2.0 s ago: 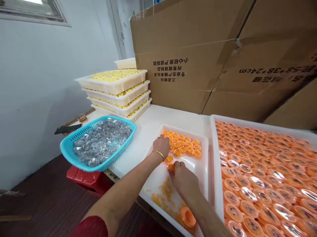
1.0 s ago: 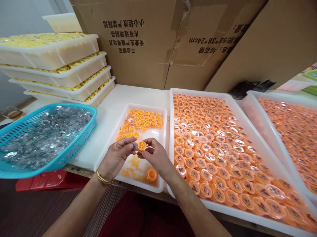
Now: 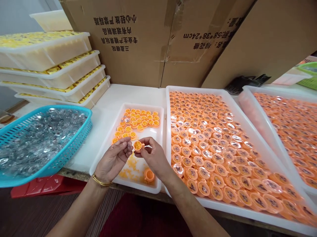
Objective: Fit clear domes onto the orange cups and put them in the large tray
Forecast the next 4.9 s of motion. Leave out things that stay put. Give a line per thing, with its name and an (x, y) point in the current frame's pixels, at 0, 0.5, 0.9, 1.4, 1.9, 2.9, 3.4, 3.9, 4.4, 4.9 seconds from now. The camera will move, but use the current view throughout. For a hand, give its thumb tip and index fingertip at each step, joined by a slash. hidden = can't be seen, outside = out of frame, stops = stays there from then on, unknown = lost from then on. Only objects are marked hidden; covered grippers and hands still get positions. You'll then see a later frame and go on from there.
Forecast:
orange plastic cup: (138, 145) (143, 146) (143, 145) (142, 144) (142, 144) (143, 142) (144, 141) (144, 141) (144, 141) (142, 143)
clear printed dome: (131, 145) (142, 144) (143, 144) (142, 143) (141, 143) (140, 154) (136, 157) (136, 160) (132, 156) (140, 158)
left hand: (128, 143)/(129, 138) (141, 143)/(141, 139) (141, 141)/(142, 137) (140, 140)/(141, 138) (139, 139)/(141, 142) (140, 158)/(145, 147) (137, 159)/(142, 149) (137, 163)/(141, 152) (133, 160)/(138, 149) (141, 163)/(146, 152)
right hand: (138, 147)/(139, 143) (140, 145)/(141, 142) (141, 146)/(141, 142) (140, 143)/(141, 141) (142, 142)/(142, 140) (147, 138)/(145, 141) (148, 137)/(147, 140) (148, 137)/(147, 140) (148, 137)/(147, 141) (146, 139)/(146, 143)

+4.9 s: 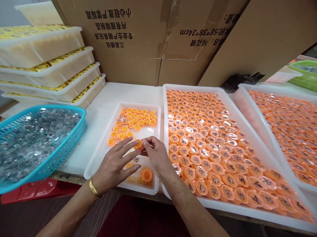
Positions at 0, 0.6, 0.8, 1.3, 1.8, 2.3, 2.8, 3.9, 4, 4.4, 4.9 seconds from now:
clear printed dome: (136, 159) (135, 158) (137, 158) (134, 158) (130, 159) (137, 143) (137, 141) (138, 142) (139, 142) (141, 139) (139, 142)
left hand: (137, 164)/(142, 153) (135, 162)/(140, 150) (136, 163)/(141, 151) (136, 162)/(139, 150) (131, 163)/(135, 152) (139, 147)/(139, 138) (140, 145)/(138, 138) (141, 146)/(141, 140) (141, 145)/(141, 140) (143, 142)/(142, 134) (140, 145)/(138, 143)
right hand: (142, 139)/(142, 143) (143, 139)/(143, 142) (142, 139)/(142, 143) (144, 138)/(143, 142) (145, 138)/(144, 141) (143, 139)/(142, 142) (143, 139)/(142, 142) (142, 138)/(142, 141) (140, 140)/(142, 141) (143, 138)/(145, 136) (141, 143)/(143, 138)

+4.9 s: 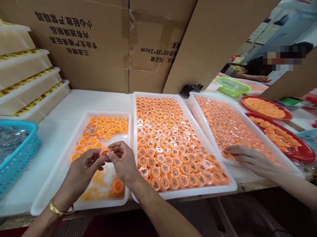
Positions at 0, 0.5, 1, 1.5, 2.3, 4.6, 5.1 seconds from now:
orange plastic cup: (105, 153) (118, 156) (136, 161) (180, 134) (170, 135) hidden hidden
clear printed dome: (105, 152) (117, 154) (136, 160) (180, 133) (169, 134) hidden hidden
left hand: (105, 155)/(105, 153) (120, 158)/(118, 156) (127, 160)/(127, 158) (114, 163)/(115, 160) (96, 157)/(102, 156) unknown
right hand: (106, 152)/(108, 147) (120, 156)/(119, 151) (140, 159)/(139, 146) (179, 134)/(177, 132) (170, 134)/(169, 134) unknown

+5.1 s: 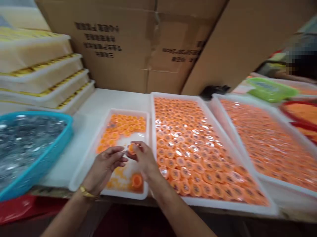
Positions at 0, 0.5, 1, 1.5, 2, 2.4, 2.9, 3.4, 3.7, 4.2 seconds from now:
clear printed dome: (125, 153) (123, 152) (126, 149) (127, 148) (130, 146) (127, 146) (128, 145) (126, 148) (125, 148) (133, 143)
left hand: (123, 153)/(121, 149) (121, 149)/(121, 149) (126, 153)/(127, 146) (125, 147)/(122, 150) (129, 145)/(127, 150) (122, 147)/(124, 146) (125, 145)/(125, 147) (123, 146)/(123, 145) (125, 146)/(123, 145) (132, 145)/(128, 146)
right hand: (131, 142)/(130, 143) (130, 143)/(129, 143) (128, 145)/(127, 146) (136, 139)/(129, 143) (138, 139)/(130, 140) stops

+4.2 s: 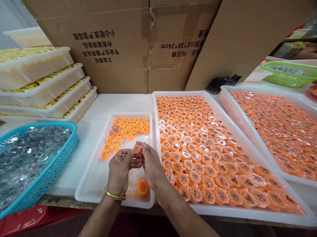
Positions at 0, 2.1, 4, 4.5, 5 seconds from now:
orange plastic cup: (138, 149) (214, 143) hidden hidden hidden
clear printed dome: (137, 148) (214, 141) hidden hidden hidden
left hand: (136, 150)/(132, 151) (135, 158)/(134, 163) unknown
right hand: (143, 143)/(136, 143) (212, 139)/(210, 145) unknown

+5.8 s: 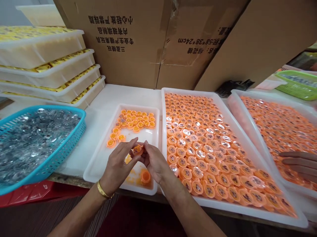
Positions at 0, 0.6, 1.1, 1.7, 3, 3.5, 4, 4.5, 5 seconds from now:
orange plastic cup: (138, 150) (139, 148) (140, 148) (144, 145) (148, 143) (157, 138) (157, 137) (151, 140) (148, 141)
clear printed dome: hidden hidden hidden hidden (137, 145) (147, 147) (145, 145) (135, 141) (136, 143)
left hand: (138, 154)/(138, 138) (133, 150)/(129, 135) (128, 141)/(128, 142) (120, 132)/(121, 132) (136, 145)/(136, 144) (140, 151)/(143, 146) (145, 145)/(147, 146) (137, 145)/(138, 138) (135, 146)/(140, 137)
right hand: (146, 138)/(135, 142) (150, 136)/(137, 141) (149, 136)/(137, 141) (153, 135)/(142, 139) (157, 134)/(148, 137) (167, 133)/(159, 132) (167, 133)/(159, 131) (160, 133)/(151, 134) (157, 134)/(147, 135)

